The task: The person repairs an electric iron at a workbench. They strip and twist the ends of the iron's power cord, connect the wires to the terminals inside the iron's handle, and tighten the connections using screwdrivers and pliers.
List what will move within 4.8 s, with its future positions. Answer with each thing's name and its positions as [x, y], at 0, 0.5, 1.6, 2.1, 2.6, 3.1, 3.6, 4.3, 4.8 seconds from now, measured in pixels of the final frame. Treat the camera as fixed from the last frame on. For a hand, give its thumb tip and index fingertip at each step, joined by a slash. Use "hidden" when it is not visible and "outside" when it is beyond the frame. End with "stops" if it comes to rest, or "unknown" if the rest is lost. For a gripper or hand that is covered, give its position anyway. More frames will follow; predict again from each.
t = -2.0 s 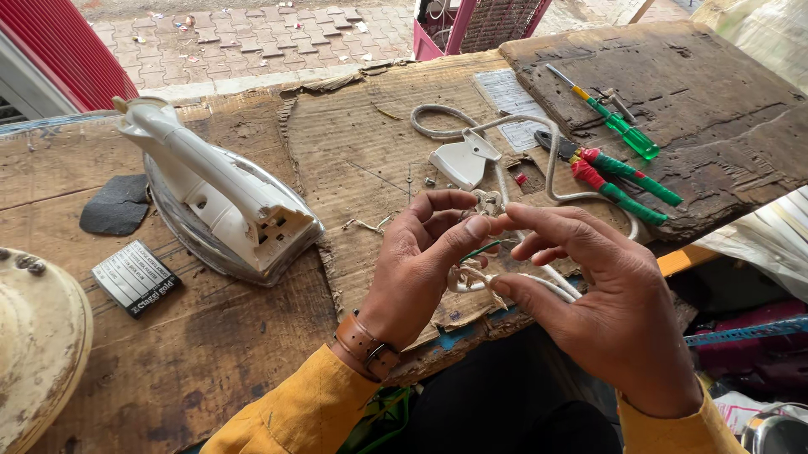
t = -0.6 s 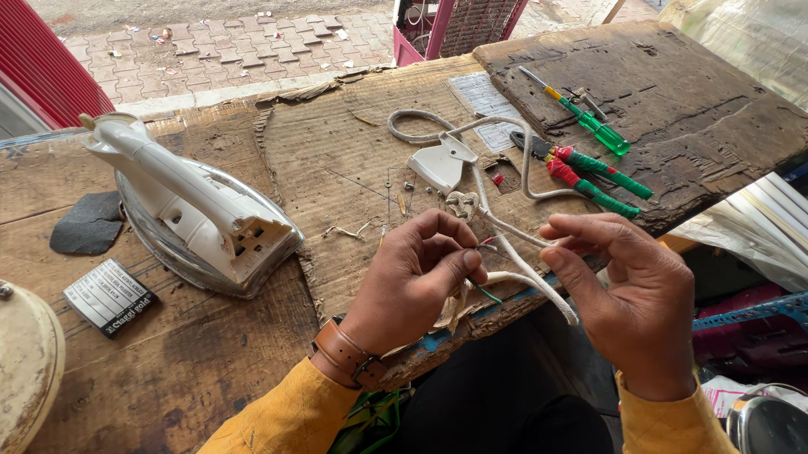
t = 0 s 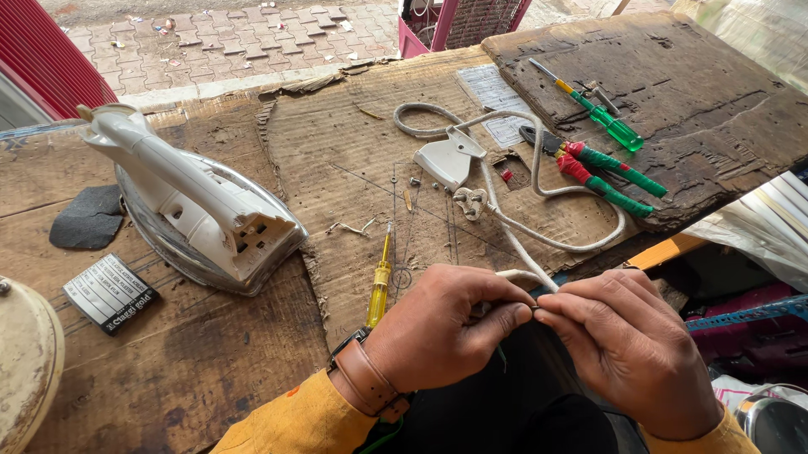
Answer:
white braided power cord: [505, 227] [508, 227] [497, 232] [492, 226] [490, 224] [484, 224] [483, 219] [473, 269] [484, 228]
small metal screw: [414, 182] [414, 182] [414, 182] [414, 182] [414, 182] [414, 182] [414, 182] [440, 237] [466, 292]
left hand: [526, 319]/[526, 311] [497, 376]/[520, 358] [470, 332]/[453, 317] [480, 346]/[481, 335] [477, 345]/[471, 342] [455, 307]/[446, 315] [454, 310]/[455, 319] [444, 304]/[452, 292] [435, 287]/[448, 266]
right hand: [541, 317]/[547, 294] [526, 367]/[537, 359] [493, 375]/[501, 343] [503, 340]/[510, 327] [489, 341]/[492, 329] [531, 297]/[531, 301] [594, 223]/[580, 210] [413, 172]/[411, 163] [482, 300]/[485, 273]

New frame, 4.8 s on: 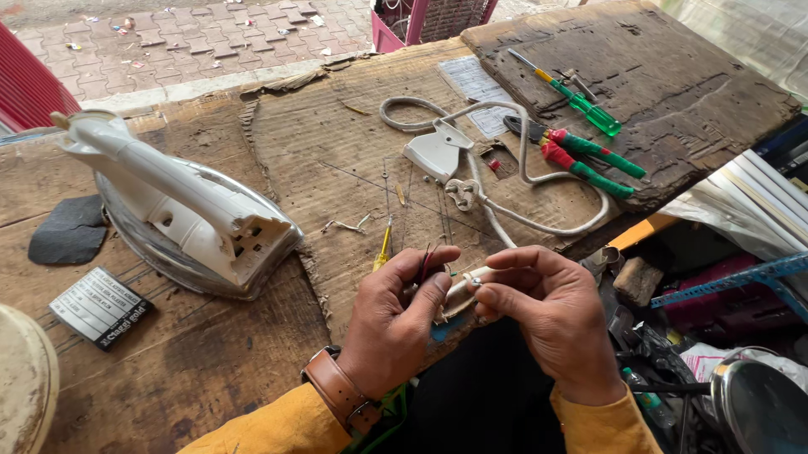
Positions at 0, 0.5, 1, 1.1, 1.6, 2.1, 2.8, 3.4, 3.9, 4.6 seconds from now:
white braided power cord: [491, 217] [488, 214] [502, 216] stops
small metal screw: [475, 281] [463, 251] [453, 247] [451, 246] [440, 242] stops
left hand: [447, 278]/[457, 257] [447, 283]/[433, 275] [454, 290]/[420, 296] [459, 297]/[430, 296] [489, 351]/[483, 342] [485, 360]/[475, 345] [475, 357]/[490, 349] [491, 352]/[490, 336] [487, 334]/[473, 332] [492, 343]/[496, 332]
right hand: [491, 288]/[492, 262] [467, 263]/[466, 238] [481, 299]/[474, 274] [480, 306]/[477, 286] [502, 335]/[514, 336] [502, 379]/[519, 311] [503, 358]/[505, 344] [518, 324]/[522, 355] [550, 325]/[545, 304] [508, 334]/[512, 325]

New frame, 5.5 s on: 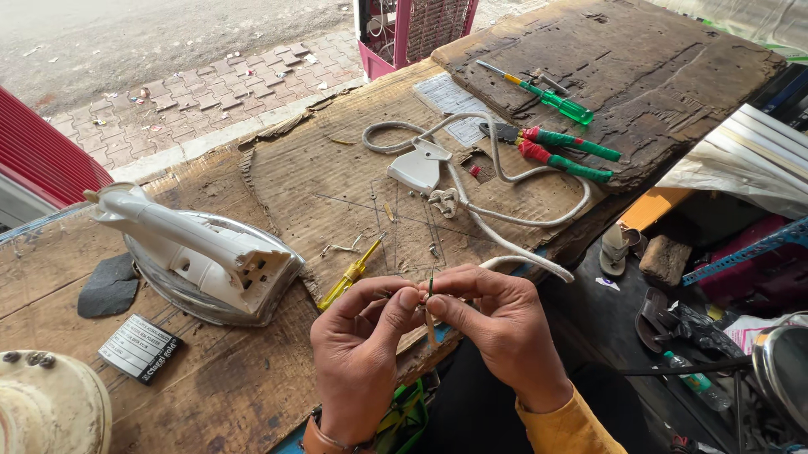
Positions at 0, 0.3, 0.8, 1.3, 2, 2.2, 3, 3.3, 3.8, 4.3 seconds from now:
white braided power cord: [477, 219] [509, 229] [521, 233] [509, 223] [492, 223] stops
small metal screw: [433, 250] [433, 250] [433, 250] [437, 237] [465, 286] stops
left hand: [408, 299]/[411, 286] [470, 340]/[482, 338] [421, 261]/[425, 239] [428, 246]/[436, 232] [451, 291]/[459, 267] [451, 290]/[460, 270] [458, 298]/[464, 275] [455, 299]/[459, 272] [452, 297]/[457, 277] [461, 296]/[463, 281]
right hand: [435, 305]/[427, 295] [501, 357]/[502, 354] [517, 337]/[514, 331] [501, 300]/[493, 293] [480, 295]/[476, 279] [479, 299]/[475, 280] [476, 302]/[468, 281] [479, 300]/[472, 280] [476, 303]/[469, 285] [474, 305]/[470, 288]

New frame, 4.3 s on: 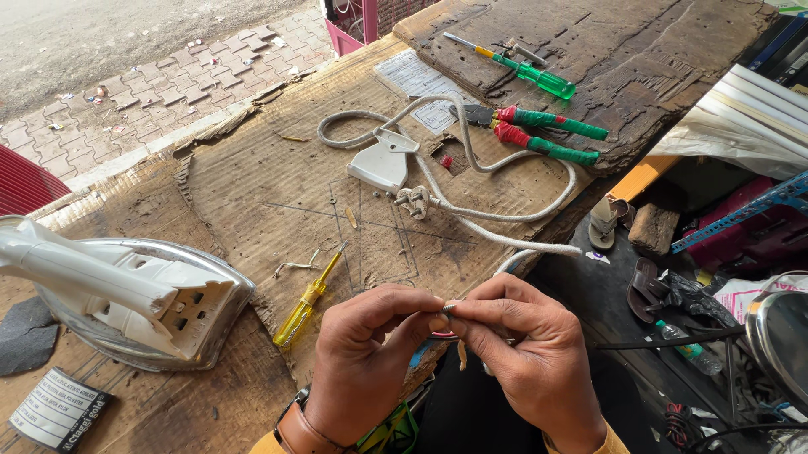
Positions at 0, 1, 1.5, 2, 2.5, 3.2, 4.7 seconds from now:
small metal screw: [448, 310] [456, 318] [452, 314] [449, 310] hidden hidden [457, 330]
left hand: [439, 322]/[441, 305] [449, 336]/[448, 314] [454, 338]/[457, 328] [439, 334]/[439, 333] [446, 335]/[453, 342] [449, 333]/[454, 322] [448, 333]/[453, 330]
right hand: [457, 328]/[450, 309] [468, 327]/[461, 323] [467, 334]/[468, 334] [463, 358]/[455, 311] [470, 355]/[457, 338] [458, 326]/[468, 330] [462, 327]/[469, 346]

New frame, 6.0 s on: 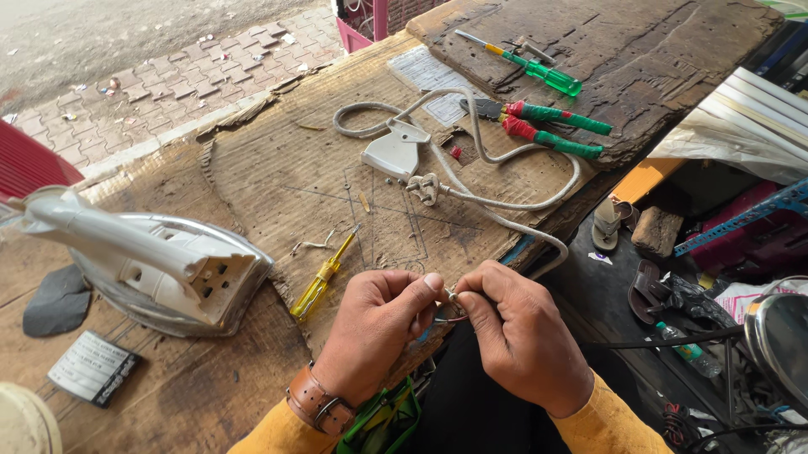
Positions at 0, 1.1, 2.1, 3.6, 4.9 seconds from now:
white braided power cord: [495, 218] [409, 245] [397, 253] [355, 305] [355, 305]
yellow screwdriver: [323, 275] [323, 275] hidden [229, 229] [225, 245]
left hand: [438, 279]/[444, 306] [238, 353]/[229, 360] [253, 341]/[202, 279] [250, 323]/[218, 271] [198, 311]/[178, 304]
right hand: [465, 296]/[464, 298] [257, 258]/[270, 265] [225, 271]/[233, 261] [207, 244]/[150, 214] [174, 261]/[202, 237]

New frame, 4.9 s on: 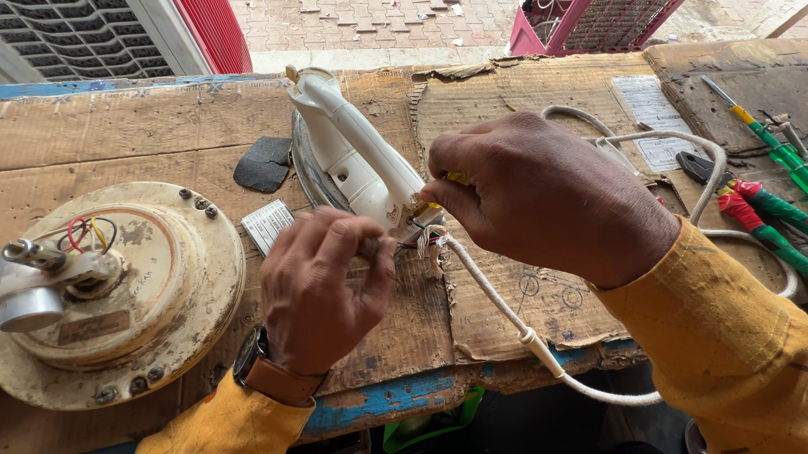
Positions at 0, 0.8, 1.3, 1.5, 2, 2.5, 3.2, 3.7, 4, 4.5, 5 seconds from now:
yellow screwdriver: [436, 198] [445, 213] [482, 203] [487, 208] [463, 213] [449, 202] [420, 206] [431, 202] [425, 203] [416, 203] [429, 195]
left hand: [390, 247]/[377, 231] [422, 257]/[414, 214] [406, 244]/[418, 213] [408, 242]/[411, 225] [410, 228]/[363, 159] [413, 230]/[350, 143] stops
right hand: [422, 198]/[453, 187] [456, 211]/[449, 206] [485, 209]/[473, 194] [480, 211]/[467, 190] [460, 214]/[443, 204] [462, 211]/[443, 187] [452, 201]/[431, 190] [430, 180]/[449, 185] [418, 175]/[444, 180] [423, 203]/[425, 189] [410, 175]/[443, 184]

